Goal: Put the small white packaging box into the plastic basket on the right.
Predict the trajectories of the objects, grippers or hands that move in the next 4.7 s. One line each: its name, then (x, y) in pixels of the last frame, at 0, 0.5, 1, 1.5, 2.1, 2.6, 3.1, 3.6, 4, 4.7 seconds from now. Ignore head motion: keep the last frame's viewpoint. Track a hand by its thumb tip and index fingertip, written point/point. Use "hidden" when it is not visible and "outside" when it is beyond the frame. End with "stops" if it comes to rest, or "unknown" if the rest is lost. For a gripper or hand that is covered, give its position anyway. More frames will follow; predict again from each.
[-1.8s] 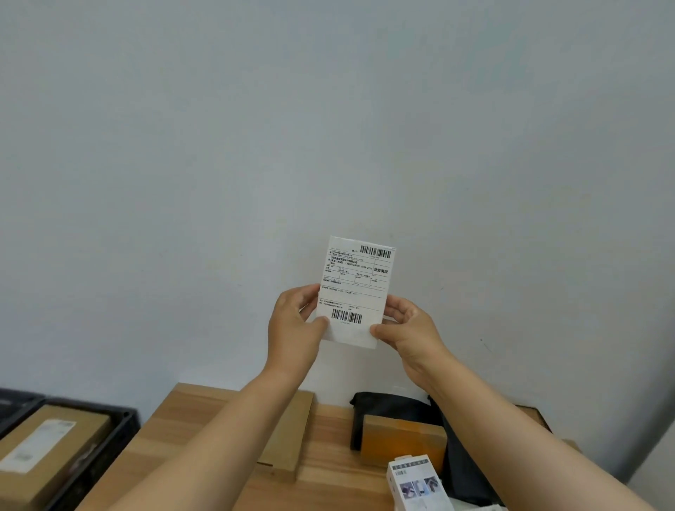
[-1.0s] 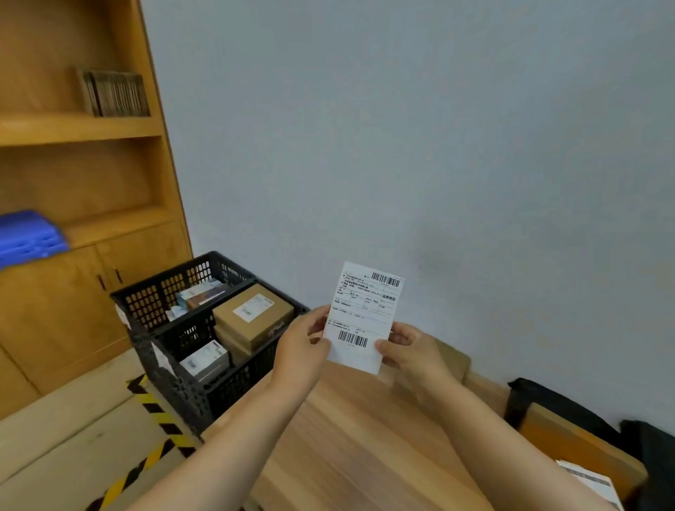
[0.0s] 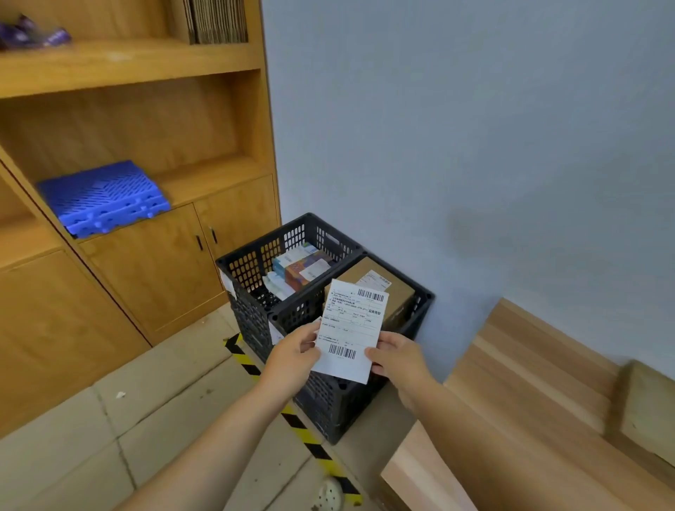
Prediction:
small white box with shipping label: (350, 331) (351, 287) (353, 304) (328, 332) (326, 359) (328, 361) stops
left hand: (315, 350)/(332, 321) (316, 289)/(322, 281) (310, 294)/(317, 292) (305, 320)/(312, 320) (307, 347)/(319, 338) (307, 349)/(320, 339) (317, 329)/(323, 329) (332, 300)/(342, 301) (378, 331)/(393, 330) (552, 505)/(565, 501)
right hand: (367, 350)/(371, 334) (362, 299)/(367, 289) (355, 314)/(363, 310) (328, 338)/(336, 338) (328, 365)/(334, 368) (331, 373)/(337, 372) (338, 351)/(339, 349) (360, 322)/(362, 320) (415, 374)/(418, 369) outside

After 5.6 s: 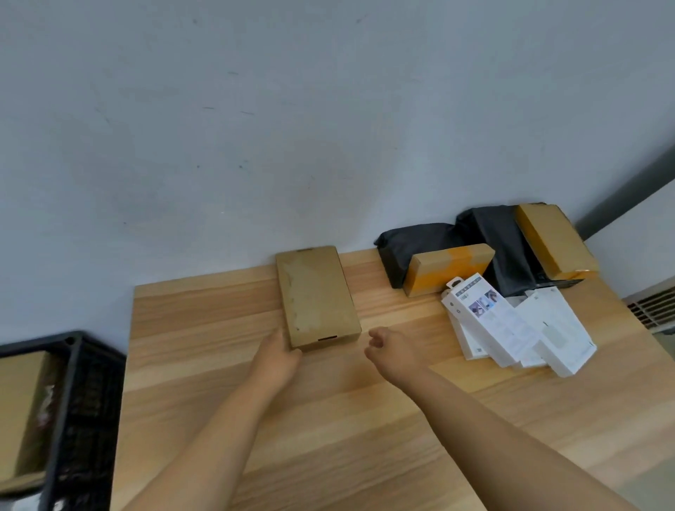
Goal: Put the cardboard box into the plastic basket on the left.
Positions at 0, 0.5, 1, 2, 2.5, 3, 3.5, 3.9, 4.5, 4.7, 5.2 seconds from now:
flat brown cardboard box: (316, 295) (318, 307) (336, 284) outside outside outside (449, 36) (464, 103) outside outside (282, 150)
left hand: (294, 352)/(297, 330) (291, 338)/(296, 322) (314, 331)/(317, 297) outside outside outside unknown
right hand: (366, 347)/(369, 329) (356, 329)/(357, 318) (395, 311)/(388, 305) outside outside outside outside outside outside outside (521, 186)/(508, 151)

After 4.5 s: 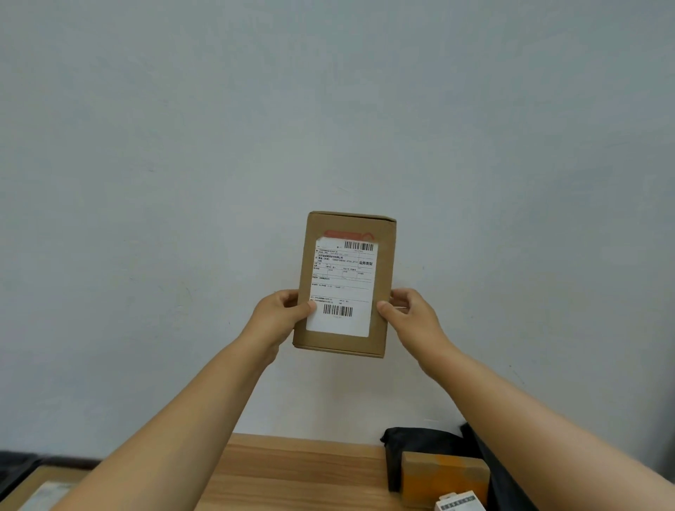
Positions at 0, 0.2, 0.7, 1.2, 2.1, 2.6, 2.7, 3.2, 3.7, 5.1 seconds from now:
flat brown cardboard box: (345, 284) (346, 290) (267, 339) outside outside outside outside outside outside outside
left hand: (312, 302)/(311, 293) (316, 310)/(316, 300) (220, 372)/(212, 361) outside outside outside outside outside outside outside
right hand: (379, 301)/(387, 292) (384, 306)/(387, 299) (307, 353)/(311, 343) outside outside outside outside outside outside outside

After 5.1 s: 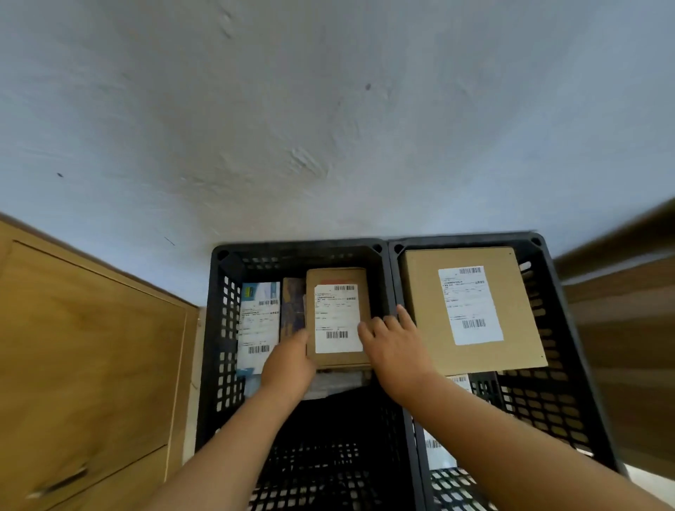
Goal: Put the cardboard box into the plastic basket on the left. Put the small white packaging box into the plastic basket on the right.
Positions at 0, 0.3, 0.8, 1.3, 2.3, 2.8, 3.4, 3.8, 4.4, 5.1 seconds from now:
left hand: (316, 354)/(320, 332) (366, 349)/(370, 325) outside outside outside outside outside outside unknown
right hand: (382, 361)/(360, 315) (467, 353)/(454, 333) outside unknown

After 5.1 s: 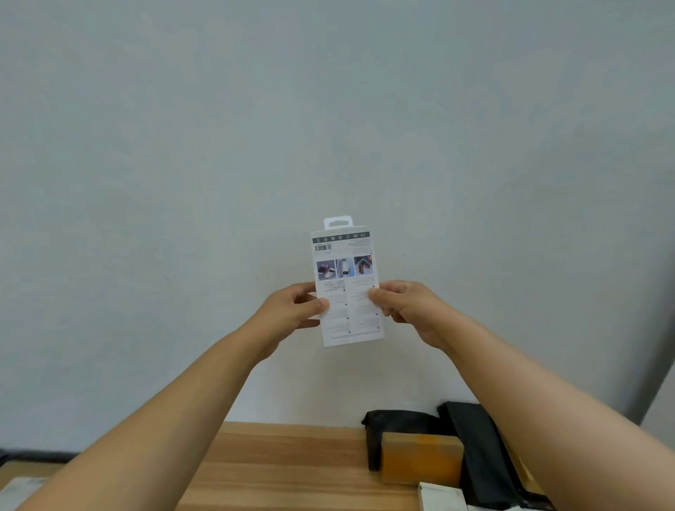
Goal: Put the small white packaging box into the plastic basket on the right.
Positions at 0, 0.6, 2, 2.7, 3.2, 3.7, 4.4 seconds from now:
white retail box with hang tab and product photos: (347, 284) (341, 290) (249, 318) (32, 449) outside outside outside
left hand: (327, 302)/(330, 288) (309, 266)/(326, 283) (196, 354)/(201, 310) outside outside outside outside
right hand: (367, 293)/(364, 296) (382, 291)/(368, 277) (251, 336)/(250, 319) (22, 481)/(32, 450) outside outside outside

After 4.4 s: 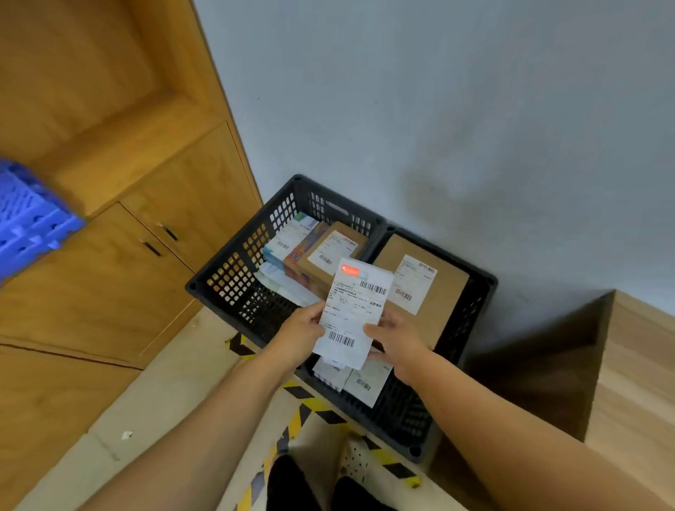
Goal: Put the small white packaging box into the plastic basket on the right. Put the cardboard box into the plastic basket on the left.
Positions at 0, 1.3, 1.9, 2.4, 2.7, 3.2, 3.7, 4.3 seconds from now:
white retail box with hang tab and product photos: (352, 313) (342, 364) (336, 368) (336, 368) (336, 368) hidden hidden hidden
left hand: (318, 333)/(344, 306) (338, 360)/(339, 340) (341, 359)/(346, 342) (388, 333)/(388, 334) (499, 377)/(496, 379) outside outside outside
right hand: (362, 328)/(366, 310) (348, 363)/(351, 356) (356, 364)/(365, 355) (410, 354)/(411, 342) (531, 422)/(526, 402) outside unknown

